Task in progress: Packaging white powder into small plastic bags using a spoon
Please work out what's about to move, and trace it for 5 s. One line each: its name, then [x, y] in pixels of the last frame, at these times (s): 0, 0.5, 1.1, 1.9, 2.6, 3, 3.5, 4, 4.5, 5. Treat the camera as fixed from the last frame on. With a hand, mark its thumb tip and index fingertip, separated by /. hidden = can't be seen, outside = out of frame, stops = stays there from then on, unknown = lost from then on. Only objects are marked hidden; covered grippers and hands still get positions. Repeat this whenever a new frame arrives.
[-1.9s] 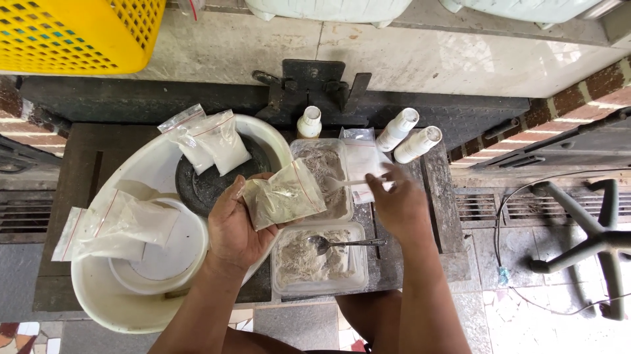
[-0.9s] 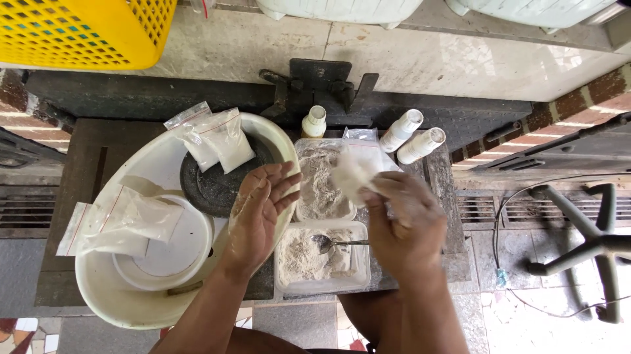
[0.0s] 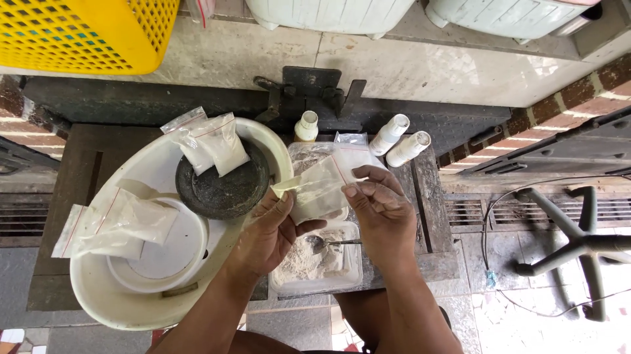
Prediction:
small zip bag of powder: [315, 191] [292, 179] [286, 177] [284, 178] [281, 180] [282, 183] [283, 191] [287, 190] [289, 191] [279, 182]
white plastic spoon: hidden [355, 184] [340, 181] [346, 176] [344, 178] [371, 169] [377, 173] [363, 178] [346, 185] [370, 174]
left hand: [287, 191]/[303, 174] [251, 178]/[275, 170] [237, 171]/[268, 165] [234, 170]/[266, 165] [234, 172]/[259, 167] [237, 173]/[260, 171] [242, 174]/[268, 180] [247, 175]/[275, 178] [246, 175]/[274, 177] [232, 171]/[260, 169]
right hand: [348, 189]/[345, 191] [370, 179]/[389, 168] [354, 177]/[347, 174] [361, 176]/[350, 174] [361, 174]/[351, 173] [404, 166]/[386, 167] [422, 167]/[403, 171] [404, 171]/[380, 177] [378, 183]/[361, 188] [410, 171]/[392, 172]

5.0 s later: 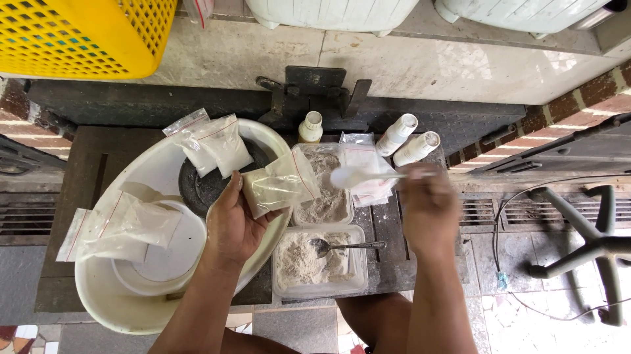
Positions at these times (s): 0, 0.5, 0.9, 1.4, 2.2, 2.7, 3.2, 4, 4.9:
white plastic spoon: [375, 177] [342, 187] [340, 184] [338, 185] [349, 192] [353, 192] [344, 192] [355, 174] [359, 176]
right hand: [417, 173]/[398, 174] [354, 183]/[343, 183] [353, 178]/[343, 176] [350, 182]/[341, 179] [371, 189]/[358, 187] [377, 186]/[363, 186] [366, 188]/[354, 187] [374, 181]/[364, 171] [387, 174]/[374, 171]

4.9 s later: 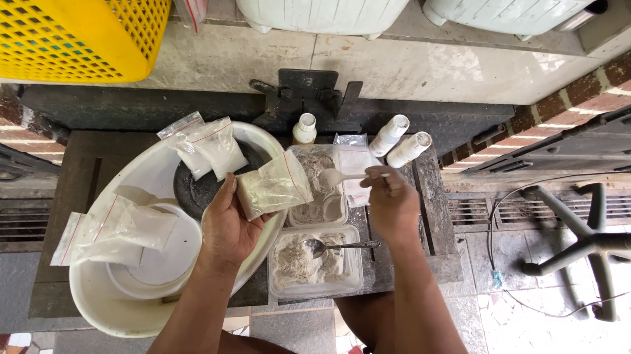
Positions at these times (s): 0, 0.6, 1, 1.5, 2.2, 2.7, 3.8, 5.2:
small zip bag of powder: [274, 185] [279, 193] [281, 194] [287, 195] [274, 189] [271, 187] [275, 190] [275, 192]
white plastic spoon: [353, 177] [373, 182] [373, 181] [355, 192] [365, 171] [340, 178] [375, 175] [335, 184]
left hand: [227, 177]/[254, 171] [237, 179]/[263, 179] [238, 180]/[263, 181] [242, 179]/[273, 179] [229, 176]/[258, 176] [227, 175]/[255, 174] [231, 175]/[261, 179] [231, 177]/[260, 176]
right hand: [380, 174]/[367, 172] [426, 174]/[403, 177] [418, 175]/[397, 180] [393, 187]/[373, 191] [400, 170]/[387, 172] [360, 177]/[349, 174] [420, 171]/[403, 176] [351, 184]/[339, 181]

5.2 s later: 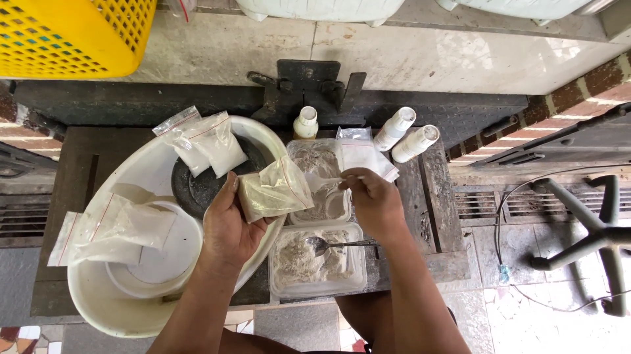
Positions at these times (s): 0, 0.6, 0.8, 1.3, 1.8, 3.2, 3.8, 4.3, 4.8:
white plastic spoon: [337, 181] [350, 172] [348, 174] [381, 170] [380, 182] [338, 185] [345, 178] [356, 173] [358, 173]
right hand: [354, 180]/[341, 178] [373, 173]/[361, 170] [370, 174]/[359, 172] [422, 169]/[401, 168] [427, 176]/[408, 181] [353, 184]/[343, 181] [371, 180]/[356, 176] [383, 175]/[366, 171] [388, 170]/[373, 170]

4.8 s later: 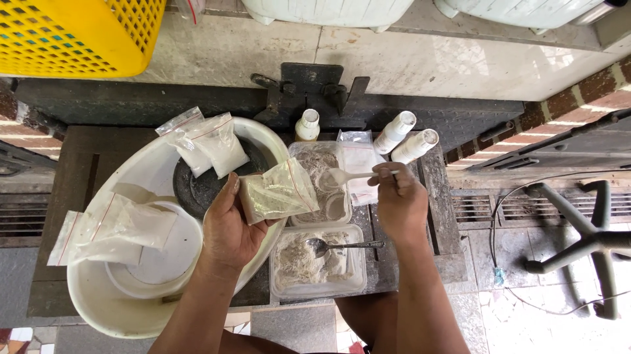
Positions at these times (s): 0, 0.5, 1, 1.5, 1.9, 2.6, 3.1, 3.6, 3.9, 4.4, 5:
small zip bag of powder: [279, 193] [291, 201] [287, 198] [289, 200] [291, 199] [288, 195] [290, 196] [293, 198] [339, 181] [318, 196] [313, 189]
white plastic spoon: [360, 175] [362, 177] [375, 176] [382, 184] [374, 187] [383, 177] [352, 188] hidden hidden hidden hidden
left hand: [232, 175]/[261, 174] [247, 181]/[276, 182] [241, 178]/[271, 178] [243, 178]/[274, 180] [245, 180]/[277, 182] [239, 178]/[271, 179] [245, 180]/[271, 180] [250, 181]/[278, 180] [247, 184]/[273, 170] [270, 189]/[310, 191] [287, 201]/[287, 205]
right hand: [389, 172]/[374, 172] [396, 168]/[379, 174] [414, 169]/[394, 172] [430, 173]/[412, 179] [419, 179]/[396, 185] [433, 178]/[413, 180] [365, 181]/[382, 161] [318, 208]/[323, 208] [341, 195]/[339, 194] [335, 202]/[336, 199] [339, 195]/[344, 195]

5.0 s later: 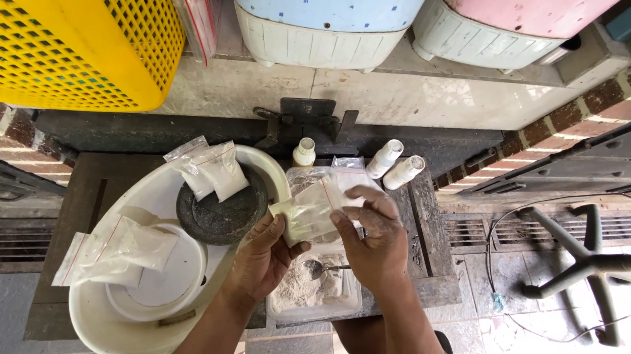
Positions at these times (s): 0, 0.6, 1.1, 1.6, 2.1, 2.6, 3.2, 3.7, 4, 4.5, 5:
small zip bag of powder: [309, 210] [284, 201] [272, 197] [273, 197] [276, 199] [275, 200] [277, 201] [281, 204] [284, 205] [283, 207] [282, 214]
white plastic spoon: hidden [345, 210] [345, 202] [331, 200] [341, 204] [342, 202] [343, 205] [343, 205] [343, 204] [344, 204] [378, 200]
left hand: [284, 222]/[285, 226] [246, 199]/[267, 194] [236, 197]/[254, 189] [237, 198]/[255, 188] [242, 198]/[261, 189] [242, 199]/[260, 190] [244, 199]/[262, 193] [249, 207]/[262, 203] [254, 208]/[264, 205] [256, 201]/[265, 199] [255, 202]/[264, 206]
right hand: [332, 215]/[337, 215] [353, 206]/[360, 204] [353, 199]/[345, 198] [339, 204]/[330, 198] [349, 197]/[343, 194] [359, 198]/[352, 196] [361, 196]/[355, 197] [357, 198]/[352, 198] [360, 198]/[352, 198] [364, 196]/[355, 197] [421, 190]/[407, 194]

